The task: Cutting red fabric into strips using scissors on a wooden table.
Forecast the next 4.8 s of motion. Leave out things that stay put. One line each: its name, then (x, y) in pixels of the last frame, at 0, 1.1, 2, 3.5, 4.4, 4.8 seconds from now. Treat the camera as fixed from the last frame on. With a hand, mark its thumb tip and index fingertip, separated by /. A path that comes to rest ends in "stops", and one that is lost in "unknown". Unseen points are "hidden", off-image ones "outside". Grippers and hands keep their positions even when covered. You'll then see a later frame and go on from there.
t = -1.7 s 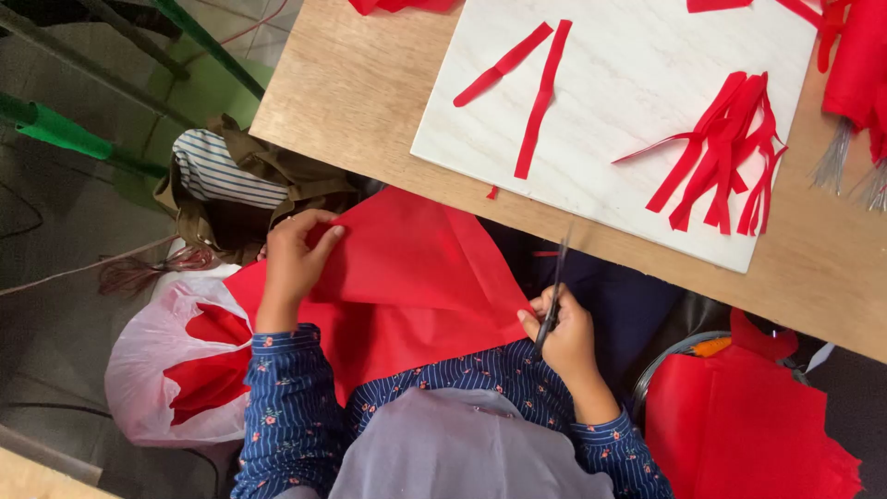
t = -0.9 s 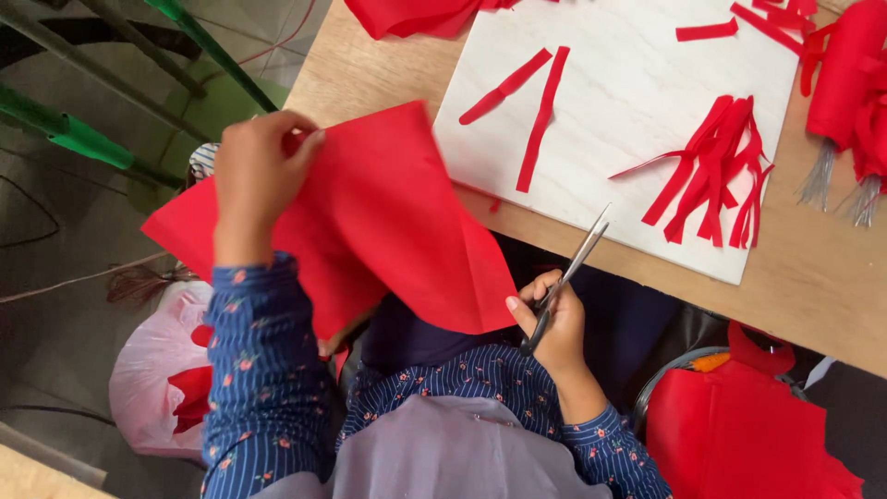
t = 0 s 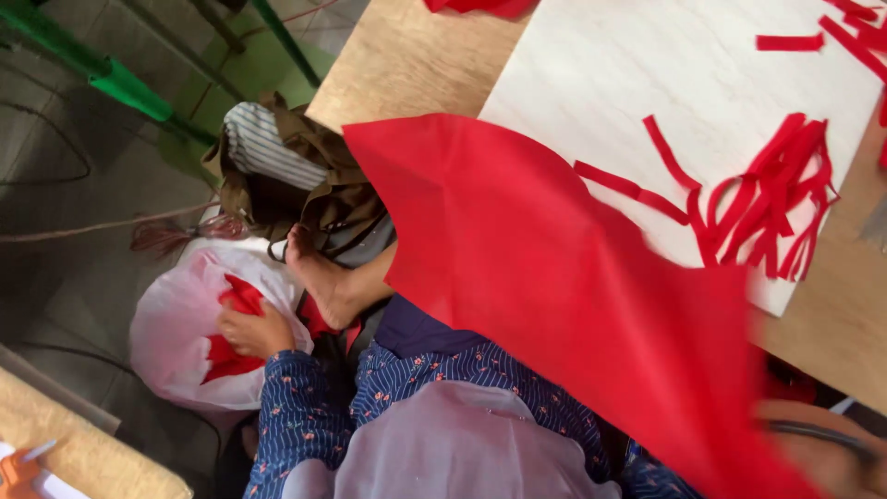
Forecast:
black-handled scissors: (825, 435) (484, 327) (877, 485) outside (672, 12) (681, 163)
large red fabric sheet: (568, 284) (414, 256) (381, 261) stops
scalloped red fabric offcut: (759, 442) (759, 442) (775, 438) (706, 361) (536, 148) (471, 192)
left hand: (261, 300)/(227, 305) (293, 316)/(227, 309) (308, 236)/(284, 265) (503, 294)/(520, 235) (477, 258)/(482, 233) (511, 297)/(496, 256)
right hand: (869, 431)/(763, 408) (488, 357)/(502, 342) (841, 447)/(852, 465) outside/(882, 426) (623, 34)/(656, 11) (602, 196)/(638, 188)

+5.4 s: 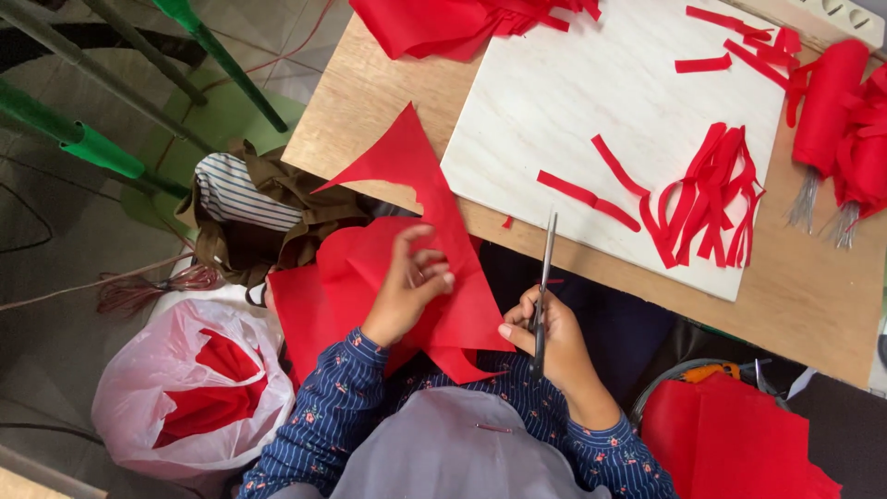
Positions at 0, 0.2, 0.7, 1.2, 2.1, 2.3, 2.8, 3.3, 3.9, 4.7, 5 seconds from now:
black-handled scissors: (542, 298) (554, 288) (568, 297) (581, 294) (582, 370) (579, 394) (565, 381) stops
scalloped red fabric offcut: (446, 222) (450, 233) (464, 217) (468, 230) (468, 218) (469, 218) stops
left hand: (449, 280)/(424, 231) (454, 292)/(432, 241) (485, 293)/(470, 223) (484, 306)/(489, 280) (501, 303)/(505, 253) (503, 301)/(506, 251) (503, 305)/(508, 256) (507, 303)/(515, 254) (508, 303)/(514, 253) (509, 305)/(511, 246) (508, 304)/(509, 246)
right hand: (501, 327)/(526, 315) (503, 321)/(529, 311) (516, 330)/(541, 320) (529, 321)/(555, 310) (563, 400)/(564, 384) (562, 430)/(567, 412) (542, 410)/(552, 397) (542, 409)/(561, 397) (543, 404)/(566, 397) (550, 405)/(570, 404) (551, 406)/(569, 404)

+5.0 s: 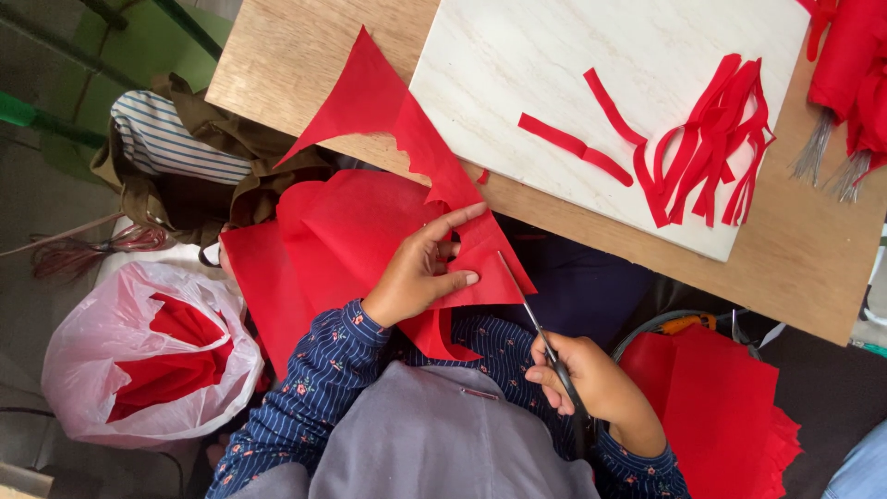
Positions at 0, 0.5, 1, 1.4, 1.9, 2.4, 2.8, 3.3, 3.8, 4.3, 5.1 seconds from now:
black-handled scissors: (546, 347) (541, 343) (539, 342) (538, 341) (537, 339) (536, 339) (529, 332) (529, 332) (529, 333) (530, 342) (526, 331)
scalloped red fabric offcut: (443, 172) (446, 173) (444, 170) (452, 172) (454, 172) (456, 171) (458, 170) (461, 170) (459, 168) (460, 166) (469, 176)
left hand: (481, 273)/(483, 207) (483, 272)/(484, 208) (484, 271)/(481, 202) (489, 276)/(489, 208) (491, 276)/(491, 206) (479, 251)/(476, 207) (483, 260)/(479, 212) (486, 262)/(480, 209) (485, 267)/(481, 212) (489, 271)/(484, 212) (493, 280)/(487, 214)
right hand: (526, 372)/(545, 370) (519, 372)/(541, 368) (517, 366)/(537, 369) (514, 365)/(536, 364) (515, 360)/(534, 363) (513, 365)/(535, 364) (506, 354)/(527, 354) (507, 353)/(528, 357) (508, 357)/(528, 360) (502, 351)/(522, 356) (502, 351)/(507, 356)

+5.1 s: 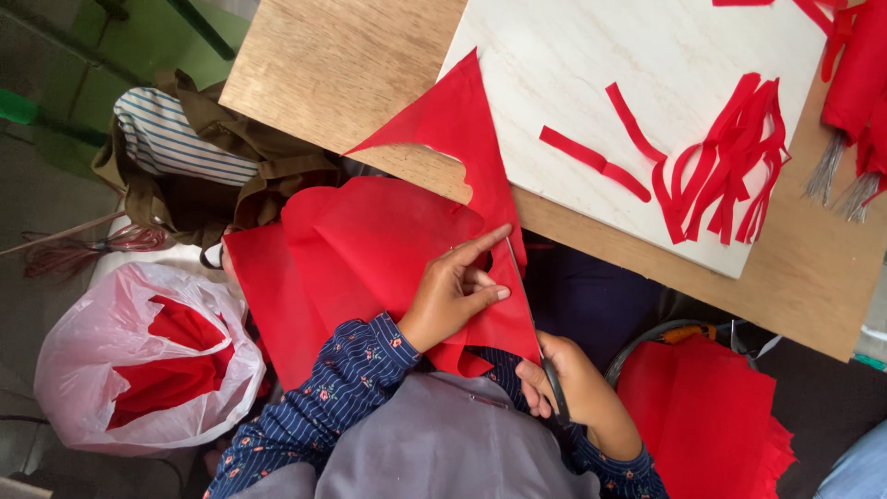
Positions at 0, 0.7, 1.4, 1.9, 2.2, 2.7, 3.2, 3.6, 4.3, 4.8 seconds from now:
black-handled scissors: (539, 344) (536, 341) (534, 341) (522, 321) (520, 316) (517, 315) (517, 316) (519, 311) (519, 313) (523, 307)
left hand: (509, 293)/(506, 227) (512, 294)/(498, 214) (505, 294)/(477, 214) (484, 236)/(480, 211) (488, 245)/(483, 216) (488, 243)/(482, 213) (487, 243)/(481, 213) (491, 252)/(487, 220) (493, 255)/(489, 226) (501, 269)/(499, 239)
right hand: (515, 364)/(519, 368) (513, 357)/(515, 361) (509, 357)/(513, 361) (503, 353)/(509, 357) (500, 348)/(507, 351) (495, 343)/(496, 344) (494, 343)/(500, 346) (497, 339)/(504, 343) (499, 341)/(508, 344) (500, 333)/(509, 342)

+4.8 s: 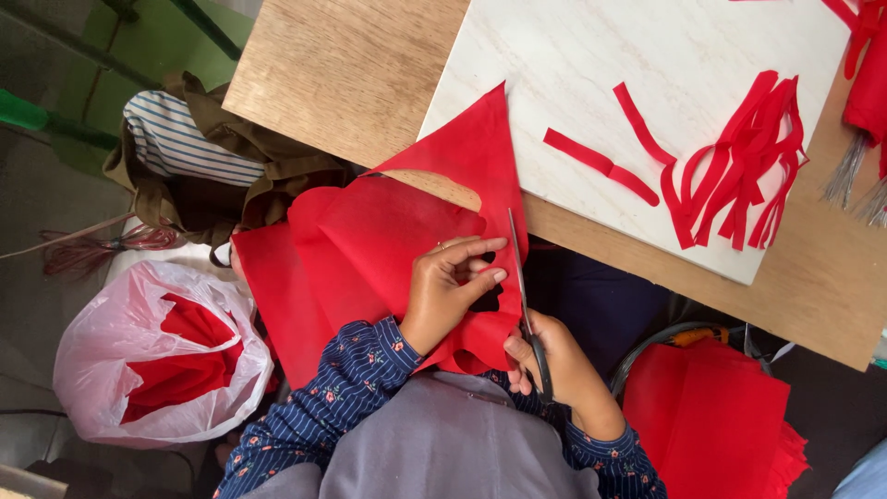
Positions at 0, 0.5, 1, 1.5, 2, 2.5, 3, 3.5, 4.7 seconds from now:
black-handled scissors: (527, 310) (527, 314) (525, 328) (535, 333) (533, 333) (532, 332) (529, 329) (534, 325) (535, 317)
scalloped red fabric offcut: (496, 201) (497, 204) (486, 209) (500, 218) (501, 232) (506, 238) (508, 236) (513, 248) (513, 261)
left hand: (504, 273)/(502, 242) (508, 276)/(509, 246) (500, 255)/(495, 216) (515, 268)/(512, 223) (516, 277)/(496, 201) (519, 290)/(503, 212) (519, 289)/(503, 210) (528, 305)/(516, 227) (527, 320)/(518, 241)
right hand: (503, 337)/(512, 345) (502, 339)/(518, 348) (502, 359)/(524, 361) (508, 362)/(529, 366) (508, 364)/(530, 367) (503, 356)/(524, 362) (501, 353)/(523, 358) (504, 345)/(524, 354) (508, 339)/(500, 331)

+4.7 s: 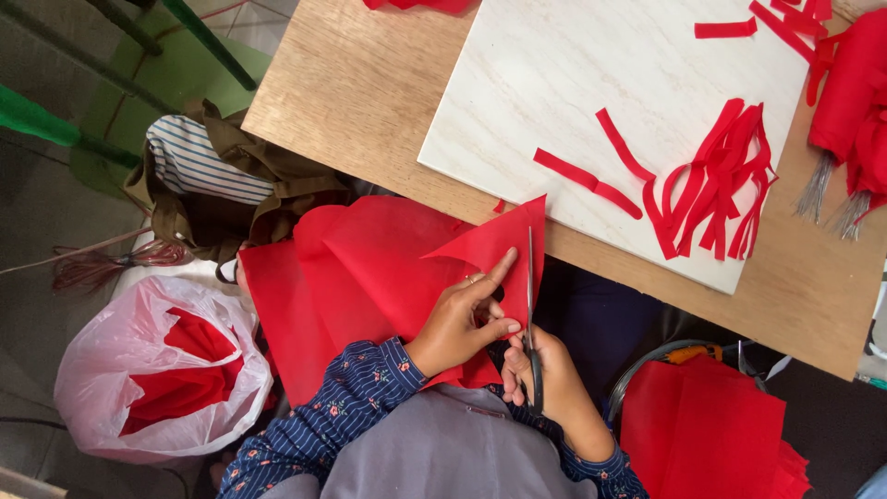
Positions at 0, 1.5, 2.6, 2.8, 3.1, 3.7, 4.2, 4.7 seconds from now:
black-handled scissors: (529, 326) (539, 311) (529, 310) (527, 308) (525, 304) (528, 293) (529, 283) (564, 263)
scalloped red fabric offcut: (507, 270) (508, 270) (488, 265) (487, 262) (485, 261) (484, 258) (483, 255) (475, 190)
left hand: (521, 326)/(512, 251) (517, 329)/(519, 265) (498, 295)/(513, 263) (496, 294)/(512, 262) (496, 292)/(513, 262) (491, 291)/(509, 257) (495, 294)/(512, 259) (489, 212)/(471, 124)
right hand: (504, 346)/(497, 341) (509, 334)/(505, 332) (505, 339)/(519, 343) (500, 335)/(510, 339) (496, 331)/(508, 340) (503, 319)/(511, 334) (505, 305)/(511, 322) (488, 291)/(528, 278)

